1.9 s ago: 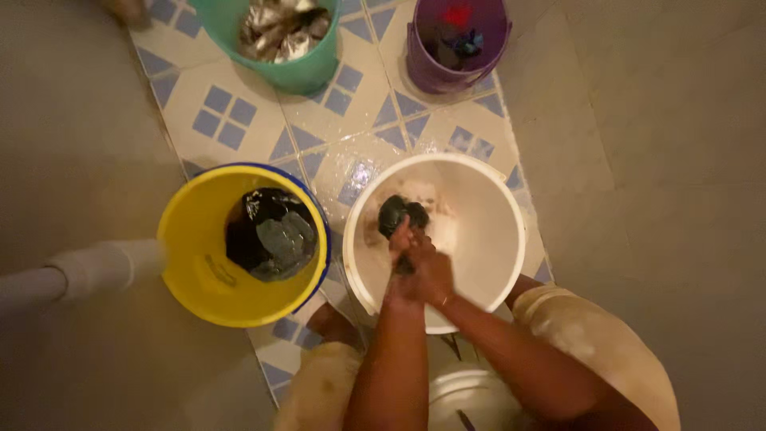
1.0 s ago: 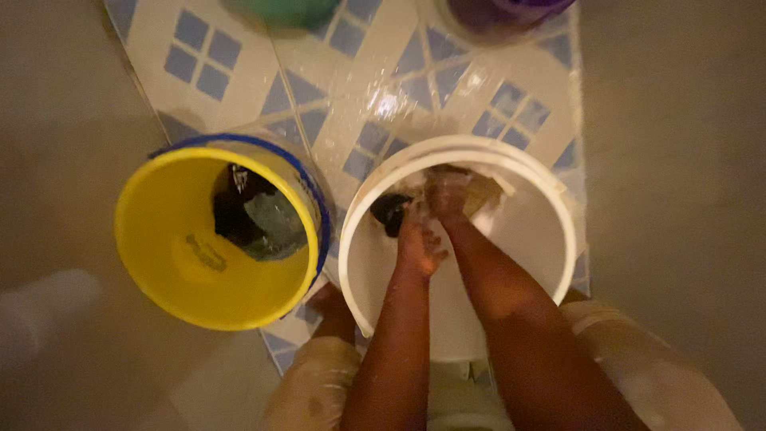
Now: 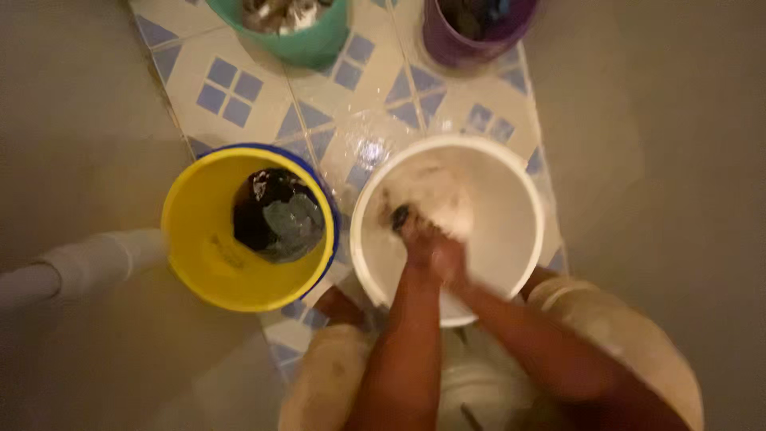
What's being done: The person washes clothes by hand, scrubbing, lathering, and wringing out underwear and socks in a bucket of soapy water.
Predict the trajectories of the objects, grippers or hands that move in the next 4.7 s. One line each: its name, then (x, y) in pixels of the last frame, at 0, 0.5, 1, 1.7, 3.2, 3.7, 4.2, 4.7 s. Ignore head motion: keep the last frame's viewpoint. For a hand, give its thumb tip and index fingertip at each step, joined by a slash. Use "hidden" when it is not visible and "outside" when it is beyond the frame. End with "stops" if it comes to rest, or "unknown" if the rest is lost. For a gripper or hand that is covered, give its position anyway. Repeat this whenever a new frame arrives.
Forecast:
black sock with white letter C: (412, 225) (408, 229) (398, 216) (409, 226) (425, 229) (405, 218) (449, 230) (470, 235)
left hand: (401, 211)/(419, 203) (389, 230)/(403, 229) (394, 207)/(410, 213) (400, 217)/(422, 209) (401, 222)/(416, 216) (398, 214)/(400, 216) (448, 228)/(435, 204) (451, 208)/(440, 185)
right hand: (420, 209)/(432, 221) (433, 193)/(433, 207) (413, 186)/(416, 184) (413, 239)/(420, 233) (445, 198)/(451, 215) (429, 196)/(431, 201) (460, 221)/(451, 218) (505, 165)/(498, 157)

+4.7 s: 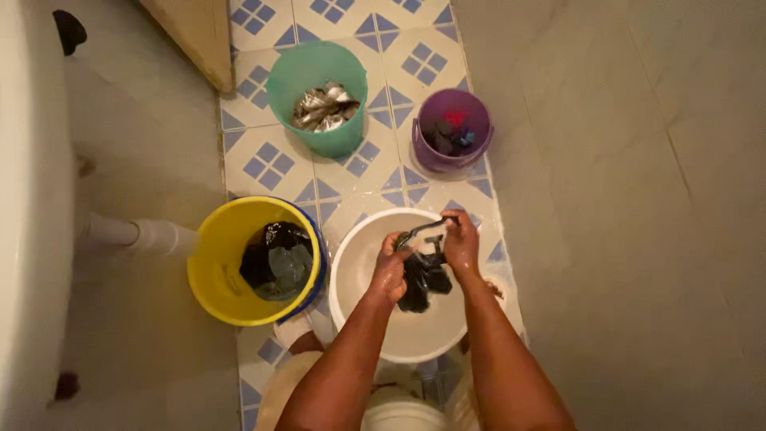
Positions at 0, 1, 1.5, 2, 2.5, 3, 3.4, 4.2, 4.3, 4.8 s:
black sock with white letter C: (423, 263) (425, 265) (417, 281) (404, 289) (397, 318) (406, 258) (408, 257) (410, 268) (430, 273) (424, 264)
left hand: (411, 242)/(407, 229) (404, 240)/(406, 232) (412, 249)/(416, 242) (398, 264)/(400, 262) (386, 283)/(384, 283) (389, 238)/(397, 235) (388, 241)/(393, 240) (403, 234)/(407, 243) (410, 243)/(415, 251) (391, 234)/(398, 235)
right hand: (444, 215)/(442, 210) (396, 239)/(403, 253) (426, 216)/(434, 227) (419, 247)/(422, 260) (418, 275)/(422, 287) (421, 214)/(411, 231) (386, 245)/(395, 254) (404, 233)/(412, 242) (437, 209)/(440, 221) (393, 235)/(401, 243)

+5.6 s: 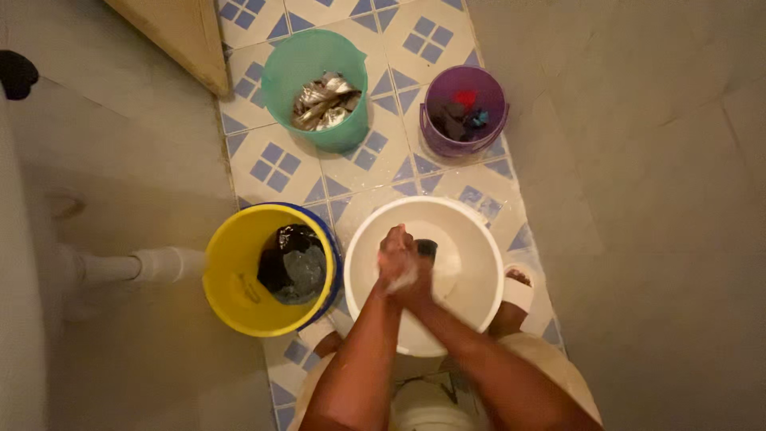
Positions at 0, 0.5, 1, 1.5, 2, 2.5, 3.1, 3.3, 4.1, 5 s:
black sock with white letter C: (421, 253) (433, 258) (428, 244) (433, 264) (413, 291) (419, 302) (414, 263) (398, 260) (418, 262) (443, 274)
left hand: (377, 260)/(396, 233) (402, 229)/(410, 229) (416, 243)/(405, 223) (413, 239)/(432, 247) (400, 275)/(397, 277) (405, 286)/(392, 277) (399, 275)/(410, 269) (382, 240)/(394, 235) (401, 228)/(415, 222) (421, 234)/(433, 230)
right hand: (392, 242)/(401, 248) (469, 233)/(455, 230) (455, 223)/(443, 216) (435, 238)/(441, 221) (421, 270)/(421, 265) (406, 266)/(411, 261) (422, 255)/(426, 247) (394, 243)/(402, 236) (393, 255)/(403, 254) (440, 215)/(447, 223)

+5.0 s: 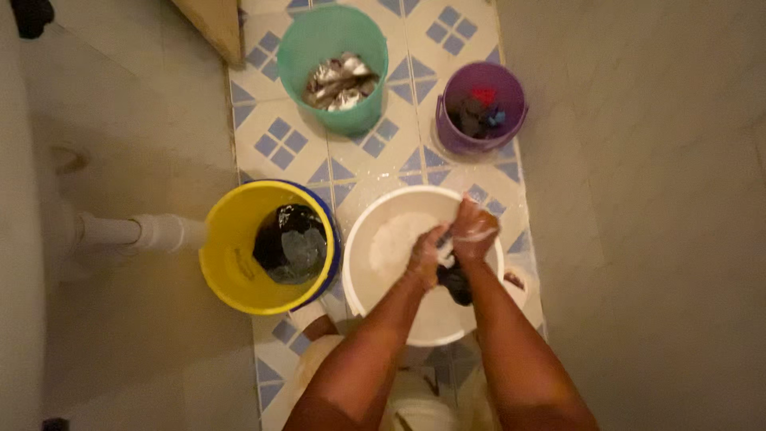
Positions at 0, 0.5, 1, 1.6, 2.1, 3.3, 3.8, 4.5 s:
black sock with white letter C: (451, 268) (438, 258) (446, 267) (438, 238) (419, 243) (432, 252) (441, 230) (420, 236)
left hand: (431, 226)/(444, 222) (422, 213)/(436, 212) (427, 233)/(444, 230) (420, 220)/(421, 218) (397, 235)/(391, 217) (420, 270)/(415, 240) (421, 227)/(414, 215) (406, 216)/(414, 218)
right hand: (453, 208)/(459, 217) (406, 234)/(416, 242) (449, 194)/(454, 209) (480, 188)/(468, 201) (440, 227)/(441, 218) (449, 245)/(428, 223) (464, 205)/(463, 206) (423, 224)/(428, 215)

